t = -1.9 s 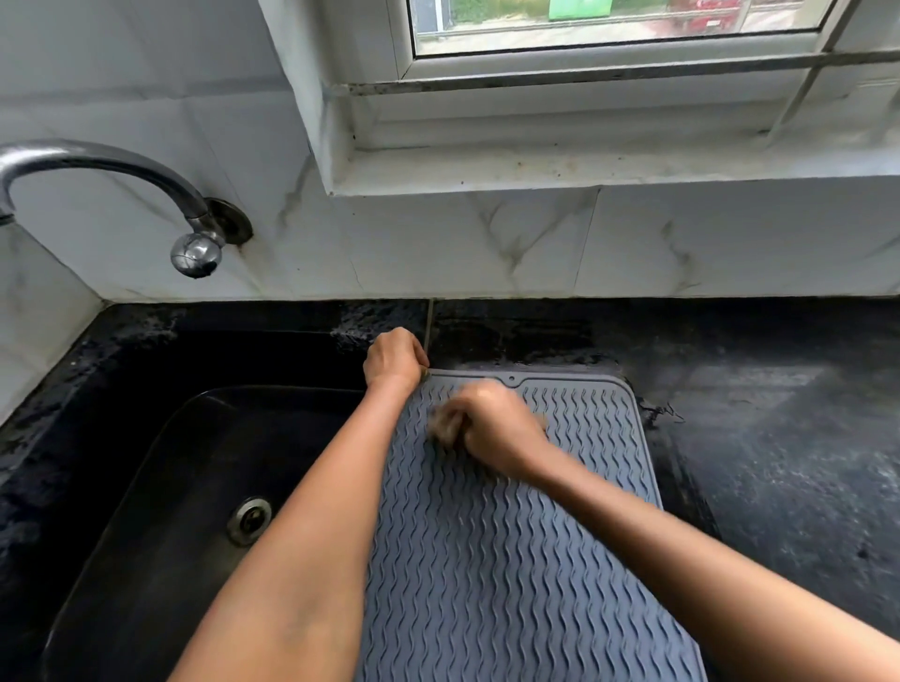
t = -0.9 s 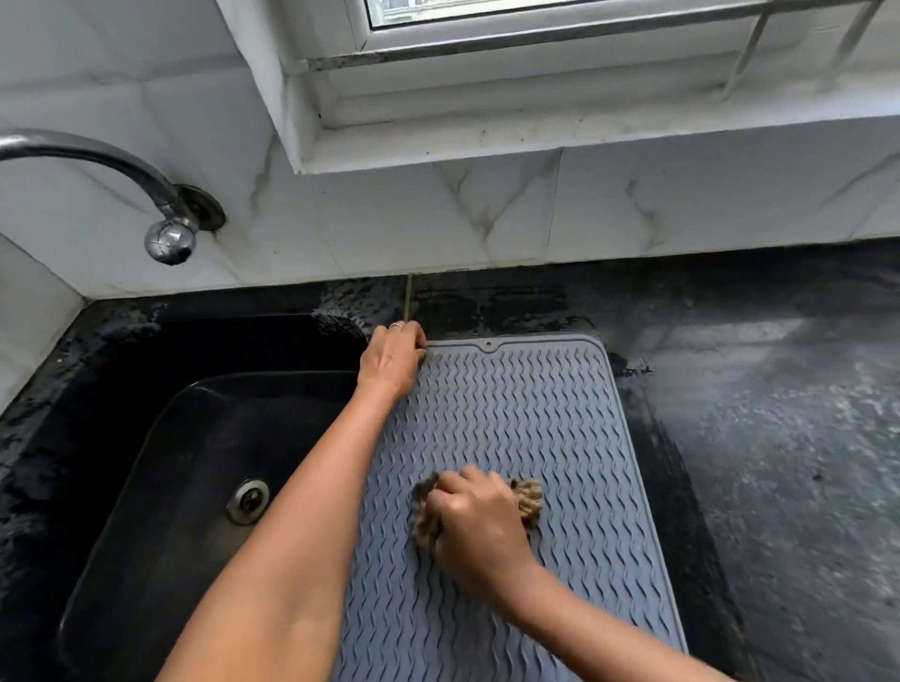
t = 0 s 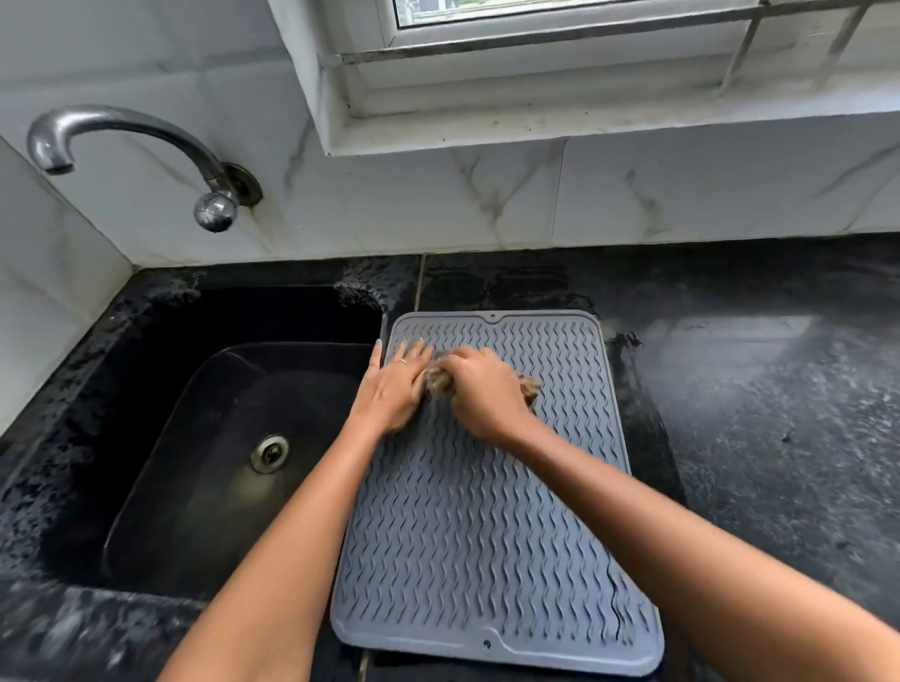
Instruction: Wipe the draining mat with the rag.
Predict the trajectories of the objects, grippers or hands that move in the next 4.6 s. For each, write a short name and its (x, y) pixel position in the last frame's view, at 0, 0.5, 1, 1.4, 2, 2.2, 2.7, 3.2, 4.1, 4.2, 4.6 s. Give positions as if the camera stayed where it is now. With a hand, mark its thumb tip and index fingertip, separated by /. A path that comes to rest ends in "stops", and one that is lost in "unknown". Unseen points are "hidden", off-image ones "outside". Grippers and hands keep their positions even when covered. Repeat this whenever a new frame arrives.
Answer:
brown checkered rag: (478, 382) (476, 515) (478, 535) (478, 447) (468, 531) (455, 641) (460, 356) (428, 380) (417, 427) (435, 371) (401, 545)
left hand: (424, 367)/(426, 340) (420, 378)/(423, 347) (413, 396)/(424, 363) (410, 418)/(420, 379) (411, 431)/(414, 393) (414, 430)/(415, 395) (397, 327)/(401, 321) (399, 323)/(399, 320) (391, 314)/(406, 311) (417, 324)/(427, 314) (427, 334)/(424, 312)
right hand: (456, 387)/(439, 371) (437, 515)/(419, 522) (448, 553)/(430, 565) (452, 460)/(436, 447) (441, 545)/(417, 526) outside (445, 350)/(443, 327) (408, 391)/(386, 371) (390, 439)/(385, 452) (399, 384)/(398, 394) (349, 566)/(355, 569)

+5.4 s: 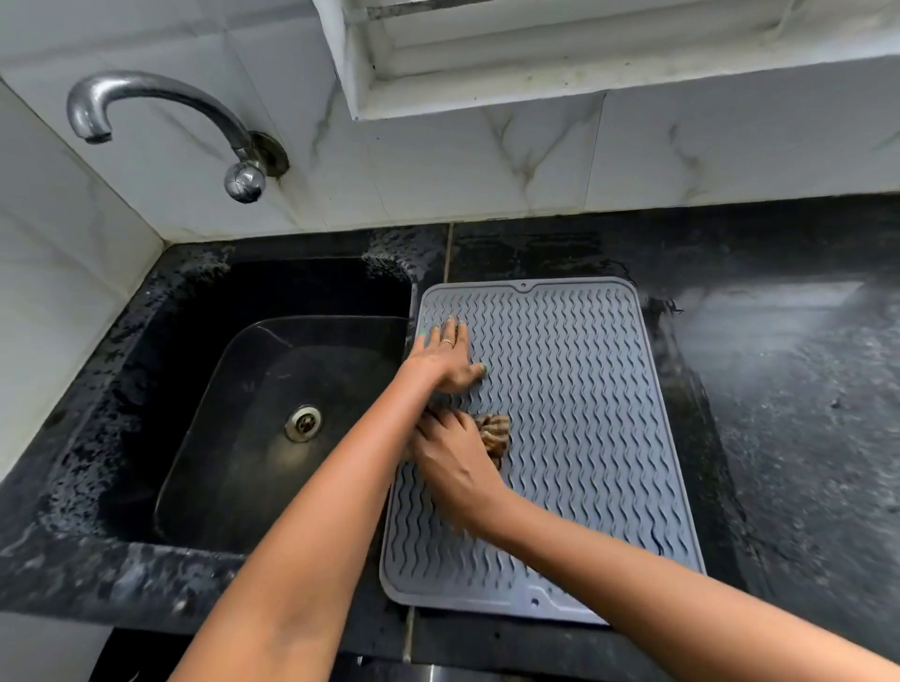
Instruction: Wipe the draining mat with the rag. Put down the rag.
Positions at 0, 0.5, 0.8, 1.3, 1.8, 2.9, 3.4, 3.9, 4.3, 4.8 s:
brown checkered rag: (478, 435) (449, 597) (557, 518) (562, 575) (561, 429) (566, 441) (578, 456) (587, 452) (563, 423) (492, 277)
left hand: (481, 364)/(459, 320) (479, 366)/(460, 320) (495, 396)/(462, 346) (497, 384)/(482, 365) (552, 419)/(602, 426) (569, 423)/(537, 353) (524, 386)/(533, 388) (535, 349)/(508, 337) (555, 383)/(549, 396) (460, 318)/(437, 295)
right hand: (423, 441)/(407, 413) (435, 622)/(396, 617) (530, 558)/(501, 530) (563, 571)/(526, 566) (558, 427)/(536, 392) (595, 424)/(564, 371) (610, 411)/(564, 382) (604, 458)/(568, 425) (607, 351)/(611, 329) (502, 308)/(475, 260)

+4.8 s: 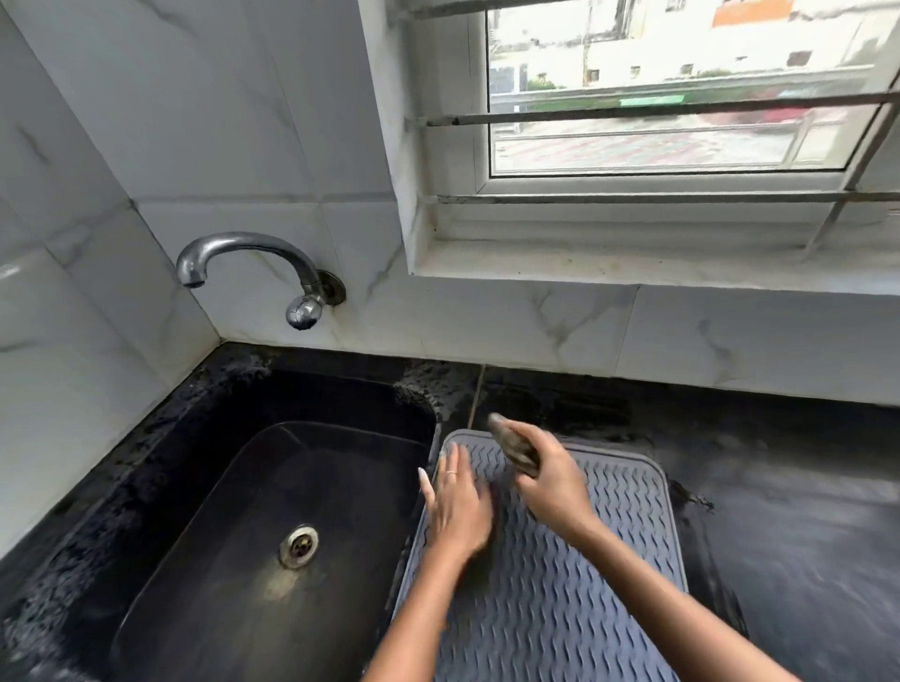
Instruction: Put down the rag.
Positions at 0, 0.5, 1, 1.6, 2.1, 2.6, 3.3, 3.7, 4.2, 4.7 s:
brown checkered rag: (515, 446) (516, 427) (656, 438) (642, 457) (675, 480) (701, 579) (696, 657) outside outside outside
left hand: (478, 477)/(458, 446) (479, 478)/(455, 438) (482, 477)/(457, 439) (587, 499)/(573, 452) (631, 544)/(625, 493) (632, 540)/(623, 492) (629, 620)/(625, 557) outside/(633, 630) outside outside
right hand: (521, 479)/(500, 425) (517, 433)/(488, 429) (647, 441)/(637, 442) (629, 460)/(606, 455) (683, 491)/(652, 465) (675, 566)/(668, 546) (684, 637)/(693, 625) outside outside outside

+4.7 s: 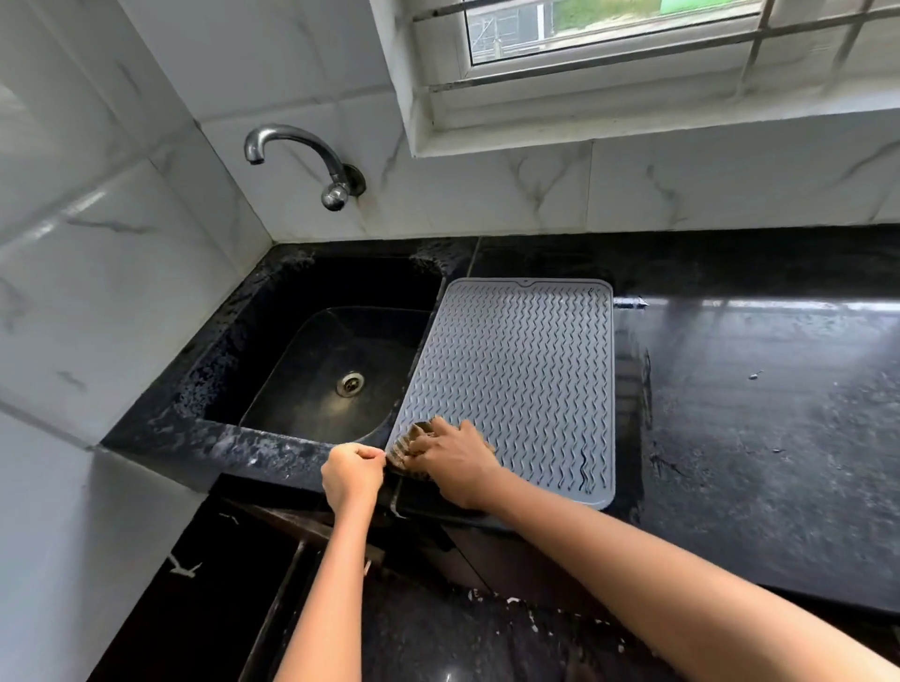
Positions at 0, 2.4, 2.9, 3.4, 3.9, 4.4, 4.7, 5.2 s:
brown checkered rag: (418, 449) (450, 259) (459, 243) (459, 233) (436, 284) (405, 422) (390, 404) (547, 476)
left hand: (381, 460)/(389, 458) (424, 398)/(428, 419) (470, 328)/(453, 298) (472, 329)/(455, 305) (460, 257)/(493, 268) (467, 306)/(477, 297) (473, 301)/(457, 280) (500, 308)/(479, 303)
right hand: (431, 470)/(407, 459) (463, 296)/(439, 290) (469, 277)/(454, 272) (475, 265)/(460, 251) (467, 271)/(451, 258) (466, 304)/(471, 283) (496, 274)/(520, 271) (595, 277)/(599, 278)

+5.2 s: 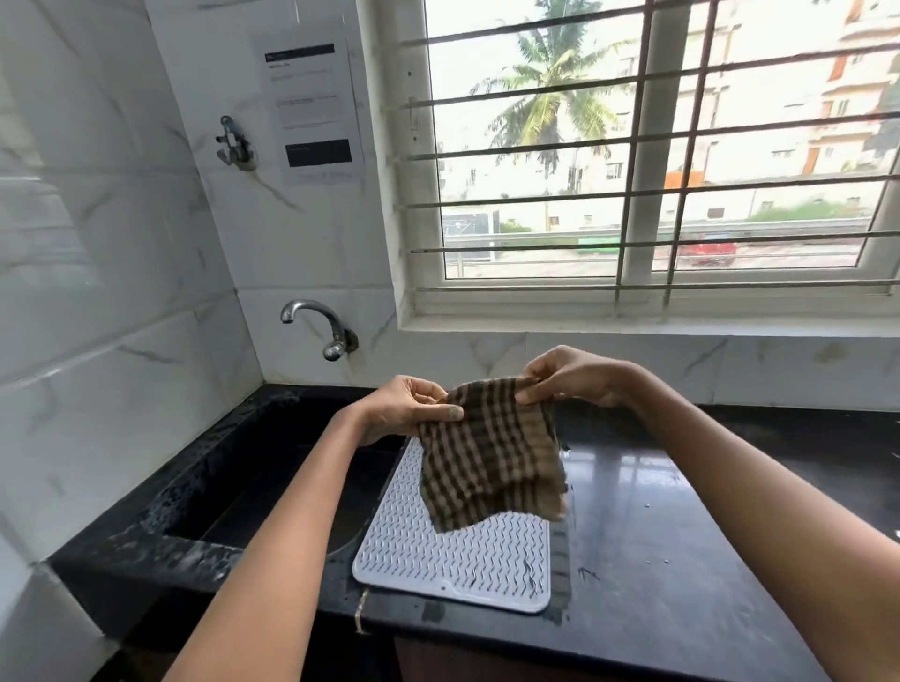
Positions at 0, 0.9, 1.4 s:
brown checkered rag: (491, 453) (635, 602) (635, 602)
left hand: (467, 416)/(454, 415) (563, 567)/(560, 535) (593, 651)/(590, 593)
right hand: (519, 404)/(522, 406) (616, 531)/(608, 532) (579, 643)/(591, 598)

